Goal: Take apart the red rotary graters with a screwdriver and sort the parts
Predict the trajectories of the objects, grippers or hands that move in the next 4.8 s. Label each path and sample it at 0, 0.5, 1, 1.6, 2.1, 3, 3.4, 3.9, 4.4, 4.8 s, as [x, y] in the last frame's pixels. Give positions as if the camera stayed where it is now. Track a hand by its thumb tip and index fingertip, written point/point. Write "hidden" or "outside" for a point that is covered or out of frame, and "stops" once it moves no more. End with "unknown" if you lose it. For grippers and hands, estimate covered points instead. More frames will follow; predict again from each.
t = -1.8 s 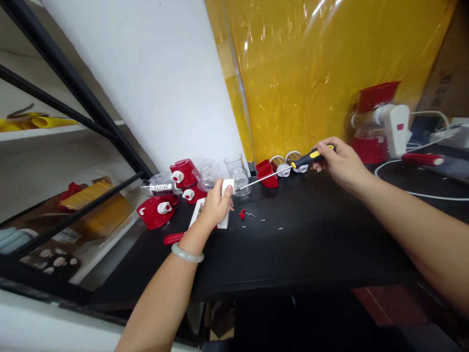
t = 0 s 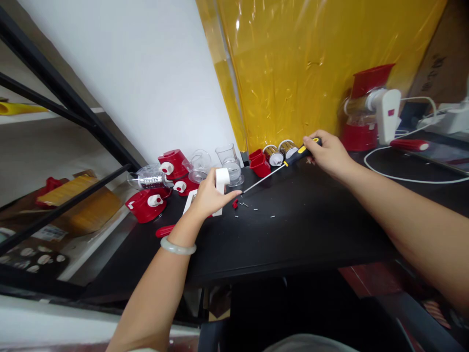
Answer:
black and yellow screwdriver: [285, 164] [284, 165] [286, 162] [290, 164] [286, 167] [280, 175] stops
white crank handle with red grip: [219, 191] [229, 193] [232, 195] [229, 192] [216, 195] [215, 192] [214, 191] [215, 194] [201, 184] [210, 193]
flat white crank cover: hidden hidden hidden hidden hidden hidden hidden hidden [233, 169] [265, 189]
left hand: [238, 192]/[224, 177] [239, 200]/[236, 189] [238, 201]/[238, 193] [243, 197]/[235, 190] [221, 179]/[224, 179] unknown
right hand: [300, 139]/[307, 146] [299, 138]/[305, 146] [303, 135]/[310, 143] [306, 146]/[311, 148] [301, 157]/[305, 157] [208, 170]/[215, 187] [221, 184]/[227, 194] [224, 184]/[230, 194] [236, 150]/[246, 157] [250, 174]/[259, 179]

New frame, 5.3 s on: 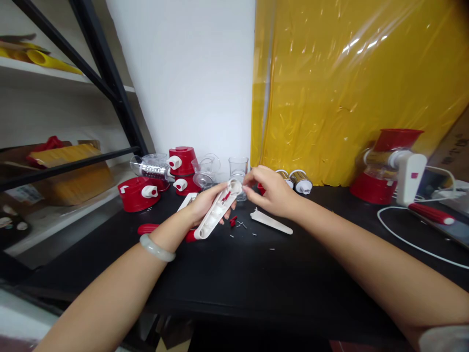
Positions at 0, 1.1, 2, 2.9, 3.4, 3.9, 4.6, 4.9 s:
white crank handle with red grip: [216, 211] [217, 232] [217, 227] [223, 221] [224, 224] [228, 222] stops
small red locking clip: [226, 197] hidden [231, 212] [233, 211] [235, 213] [231, 212] [226, 210] [224, 210]
left hand: [228, 182]/[235, 199] [237, 191]/[239, 222] [235, 188]/[240, 214] [237, 188]/[242, 208] [236, 189]/[244, 214] [243, 209]/[241, 211] [236, 206]/[235, 207] [235, 219]/[238, 219]
right hand: [246, 190]/[245, 191] [233, 220]/[237, 221] [237, 216]/[236, 218] [237, 209]/[235, 188] [236, 214]/[235, 202] [238, 215]/[238, 206] [240, 212]/[242, 204] [240, 214]/[242, 205]

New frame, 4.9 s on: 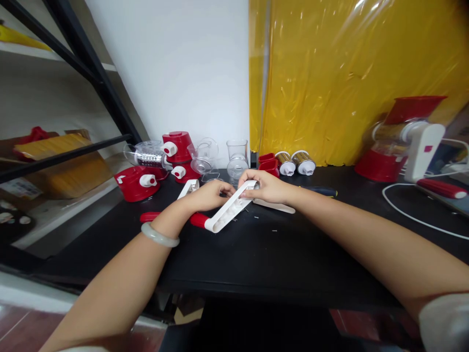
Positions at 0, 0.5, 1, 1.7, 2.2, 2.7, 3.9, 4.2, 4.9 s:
white crank handle with red grip: [230, 208] [226, 185] [180, 204] [187, 206] [186, 212] [177, 219] [169, 212] stops
flat white crank cover: [276, 206] [276, 206] [259, 203] [267, 210] [201, 219] [182, 221] hidden hidden hidden
small red locking clip: [224, 195] [236, 215] stops
clear plastic grater housing: [237, 160] [237, 160] [237, 160] [237, 160] [237, 160] [237, 160] [236, 165] [239, 142] [258, 179]
left hand: [235, 203]/[239, 203] [232, 199]/[223, 213] [171, 197]/[159, 198] [193, 201]/[176, 199] [184, 205]/[176, 205] [182, 209]/[174, 205] [241, 180]/[211, 153] [229, 155]/[204, 130] [245, 213]/[257, 178]
right hand: [240, 197]/[242, 189] [238, 178]/[238, 166] [259, 204]/[250, 196] [257, 190]/[257, 192] [210, 198]/[211, 199] [188, 204]/[190, 197] [226, 155]/[237, 135] [232, 124]/[249, 102] [240, 128]/[245, 138]

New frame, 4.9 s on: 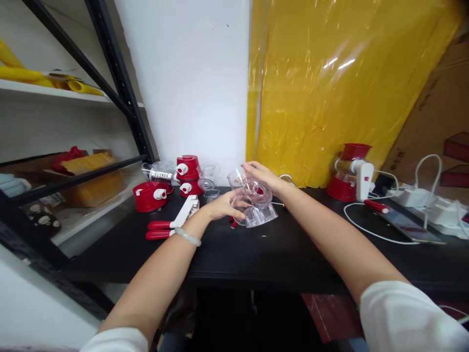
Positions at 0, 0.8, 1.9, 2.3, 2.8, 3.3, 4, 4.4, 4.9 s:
black and yellow screwdriver: [280, 204] [281, 205] [287, 181] [285, 181] [285, 183] [285, 184] [281, 185] [281, 183] [285, 182]
clear plastic grater housing: [253, 196] [232, 178] [223, 176] [223, 177] [222, 177] [224, 178] [221, 176] stops
left hand: [243, 218]/[252, 195] [217, 177]/[242, 185] [229, 181]/[225, 182] [233, 182]/[224, 181] [233, 182]/[224, 182] [234, 182]/[225, 183] [233, 183]/[221, 180] stops
right hand: [242, 162]/[244, 167] [290, 210]/[290, 208] [300, 185]/[301, 181] [298, 186]/[301, 182] [299, 188]/[302, 184] [312, 175]/[301, 185] [301, 181]/[298, 191] [305, 179]/[299, 186] [314, 175]/[305, 186]

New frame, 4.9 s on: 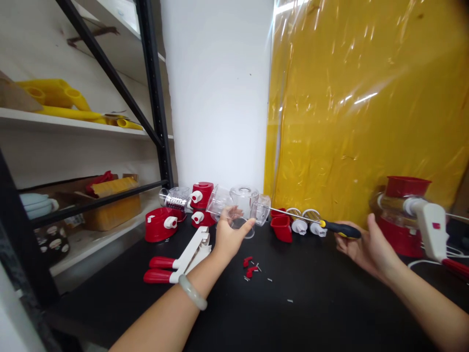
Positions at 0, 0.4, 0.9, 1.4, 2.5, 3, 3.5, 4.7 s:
black and yellow screwdriver: [319, 222] [320, 222] [320, 221] [319, 220] [320, 222] [320, 222] [320, 219] [337, 214]
left hand: [251, 220]/[237, 210] [251, 219]/[236, 207] [249, 218]/[234, 205] [248, 218]/[233, 205] [248, 219]/[233, 205] [249, 219]/[234, 206] [247, 215]/[237, 209] [227, 209]/[245, 211]
right hand: [359, 214]/[347, 229] [349, 224]/[343, 222] [349, 225]/[347, 216] [351, 223]/[346, 218] [358, 216]/[344, 219] [354, 218]/[344, 220] [353, 215]/[348, 223] [372, 219]/[373, 222]

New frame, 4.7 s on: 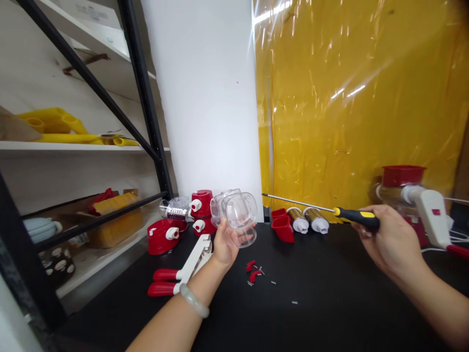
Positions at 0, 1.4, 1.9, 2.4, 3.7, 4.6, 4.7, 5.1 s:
black and yellow screwdriver: [333, 210] [324, 217] [324, 215] [312, 210] [314, 214] stops
clear plastic grater housing: [236, 215] [234, 219] [231, 215] [226, 211] [229, 212] stops
left hand: [223, 216]/[242, 216] [249, 236]/[233, 214] [246, 235]/[230, 212] [243, 227]/[227, 210] stops
right hand: [367, 212]/[367, 215] [353, 217]/[359, 222] [354, 208]/[356, 216] [347, 213]/[350, 211] [370, 204]/[342, 213] [355, 206]/[341, 217] [346, 213]/[340, 217] [351, 209]/[342, 218]

